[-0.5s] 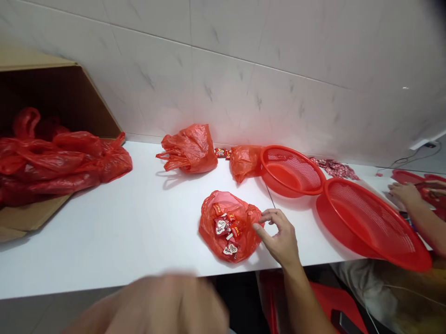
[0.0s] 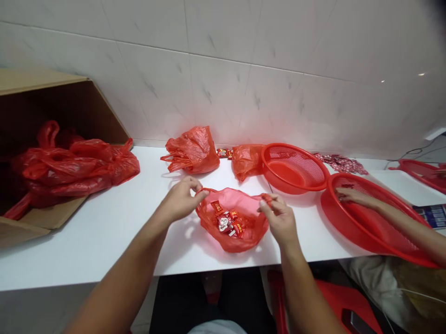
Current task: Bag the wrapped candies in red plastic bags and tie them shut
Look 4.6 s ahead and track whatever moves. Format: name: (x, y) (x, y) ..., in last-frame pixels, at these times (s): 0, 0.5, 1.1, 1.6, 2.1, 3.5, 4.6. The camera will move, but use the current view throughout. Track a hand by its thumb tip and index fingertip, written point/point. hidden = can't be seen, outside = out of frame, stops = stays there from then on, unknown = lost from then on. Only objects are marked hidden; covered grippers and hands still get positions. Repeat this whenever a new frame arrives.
red plastic bag: (232, 220) (231, 219) (233, 228) (227, 244) (225, 228) (55, 141) (55, 141)
red plastic bag: (247, 161) (247, 161) (247, 161) (247, 161) (247, 161) (247, 161) (238, 180)
left hand: (208, 194)/(200, 200) (235, 198)/(236, 193) (233, 215)/(229, 210) (236, 213)/(244, 214) (197, 203)/(194, 209) (163, 190)/(152, 184) (220, 173)/(218, 165)
right hand: (259, 203)/(256, 211) (233, 213)/(234, 195) (246, 188)/(233, 204) (248, 220)/(240, 221) (264, 224)/(261, 229) (255, 234)/(252, 235) (264, 210)/(268, 201)

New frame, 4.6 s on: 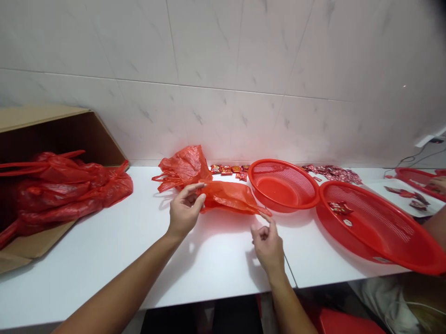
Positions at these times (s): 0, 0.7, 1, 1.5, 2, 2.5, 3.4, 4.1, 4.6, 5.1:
large red plastic colander: (380, 225) (380, 225) (380, 225) (380, 225) (380, 225) (380, 225) (380, 225) (378, 222) (408, 258) (329, 215)
red plastic bag: (229, 198) (221, 223) (224, 245) (224, 232) (219, 233) (220, 265) (246, 219) (248, 238) (251, 259) (250, 272)
red plastic bag: hidden hidden (255, 213) (240, 182) (229, 193) stops
red plastic bag: hidden hidden hidden hidden hidden (247, 160) (219, 170) stops
left hand: (205, 194)/(204, 185) (193, 224)/(199, 209) (190, 223)/(195, 205) (189, 233)/(190, 209) (189, 234)/(190, 209) (174, 240)/(176, 216) (244, 292)/(260, 291) unknown
right hand: (253, 231)/(258, 220) (230, 226)/(227, 229) (277, 197)/(272, 199) (259, 167)/(256, 166) (219, 228)/(218, 228) (251, 170)/(252, 168) (247, 266)/(238, 254) (406, 256)/(397, 263) (416, 311)/(412, 301) (348, 290)/(333, 270)

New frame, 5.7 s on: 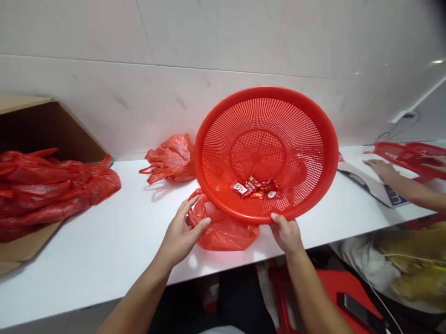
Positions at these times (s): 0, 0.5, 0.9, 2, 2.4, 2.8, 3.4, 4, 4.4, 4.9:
large red plastic colander: (266, 155) (244, 161) (370, 137) (355, 203) stops
red plastic bag: (224, 227) (222, 222) (221, 217) (218, 222) (214, 220) (221, 240) (218, 284) outside (166, 248) (174, 246)
left hand: (210, 216)/(203, 194) (203, 206)/(198, 188) (193, 211)/(189, 192) (190, 208)/(194, 190) (180, 187)/(181, 181) (227, 200)/(233, 184) (221, 255)/(225, 230) (171, 275)/(177, 279) (139, 226)/(143, 228) (184, 242)/(193, 223)
right hand: (271, 212)/(268, 209) (267, 210)/(268, 201) (323, 208)/(326, 205) (256, 198)/(260, 205) (272, 182)/(267, 176) (206, 206)/(216, 214) (215, 263)/(216, 262) (185, 275)/(168, 281) (215, 235)/(220, 241) (187, 232)/(193, 242)

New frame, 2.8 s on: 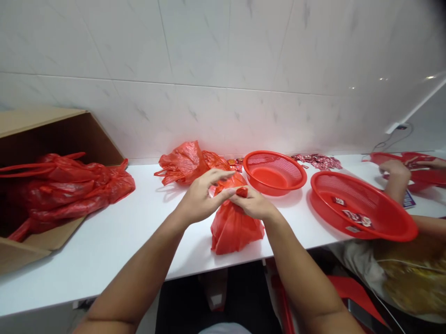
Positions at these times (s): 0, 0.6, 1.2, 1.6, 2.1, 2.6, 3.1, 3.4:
red plastic bag: (235, 224) (232, 259) (184, 298) (184, 236) (190, 236) (134, 200) (83, 167) (83, 167)
red plastic bag: (227, 185) (227, 185) (227, 185) (227, 185) (227, 185) (228, 185) (225, 189) (224, 194)
left hand: (239, 192)/(243, 180) (232, 240)/(236, 220) (195, 249)/(198, 257) (161, 217)/(163, 221) (196, 236)/(204, 219) unknown
right hand: (221, 198)/(228, 206) (230, 242)/(229, 243) (205, 252)/(191, 256) (225, 227)/(229, 234) (202, 223)/(206, 233) (221, 210)/(220, 203) (231, 202)/(233, 203) (239, 192)/(247, 198)

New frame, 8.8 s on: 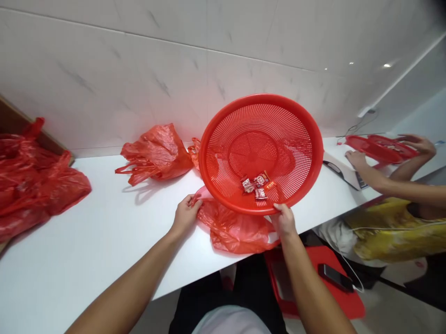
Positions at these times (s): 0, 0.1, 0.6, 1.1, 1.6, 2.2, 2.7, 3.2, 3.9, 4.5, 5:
large red plastic colander: (261, 154) (255, 158) (238, 172) (367, 130) (340, 187) (349, 189) stops
red plastic bag: (237, 229) (236, 228) (233, 221) (231, 215) (234, 215) (238, 220) (250, 208) (246, 213) (250, 219) (252, 228) (239, 223)
left hand: (205, 199)/(203, 198) (204, 198)/(202, 198) (199, 194)/(202, 195) (199, 192)/(201, 202) (199, 191)/(200, 202) (206, 194)/(204, 192) (206, 174)/(200, 168) (225, 204)/(218, 179) (217, 204)/(219, 196) (224, 225)/(224, 214) (209, 207)/(205, 210)
right hand: (274, 204)/(271, 205) (274, 203)/(271, 205) (264, 211)/(265, 210) (316, 195)/(317, 195) (333, 205)/(324, 204) (263, 192)/(270, 201) (294, 183)/(291, 168) (250, 212)/(255, 166) (280, 188)/(279, 179) (226, 230)/(223, 219) (235, 224)/(235, 220)

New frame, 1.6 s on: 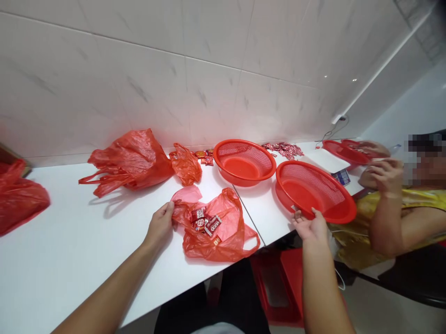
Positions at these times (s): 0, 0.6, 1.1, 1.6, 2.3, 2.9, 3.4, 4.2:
red plastic bag: (215, 225) (218, 231) (223, 219) (221, 224) (224, 230) (232, 238) (218, 234) (236, 230)
left hand: (177, 202)/(179, 213) (183, 205)/(183, 203) (176, 185)/(172, 179) (198, 216)/(193, 190) (189, 217)/(192, 208) (197, 239)/(199, 226) (183, 220)/(180, 223) (231, 219)/(236, 208)
right hand: (311, 209)/(303, 208) (244, 200)/(251, 209) (267, 191)/(264, 176) (223, 223)/(231, 175) (255, 196)/(255, 187) (206, 242)/(203, 230) (215, 235)/(215, 231) (243, 201)/(232, 207)

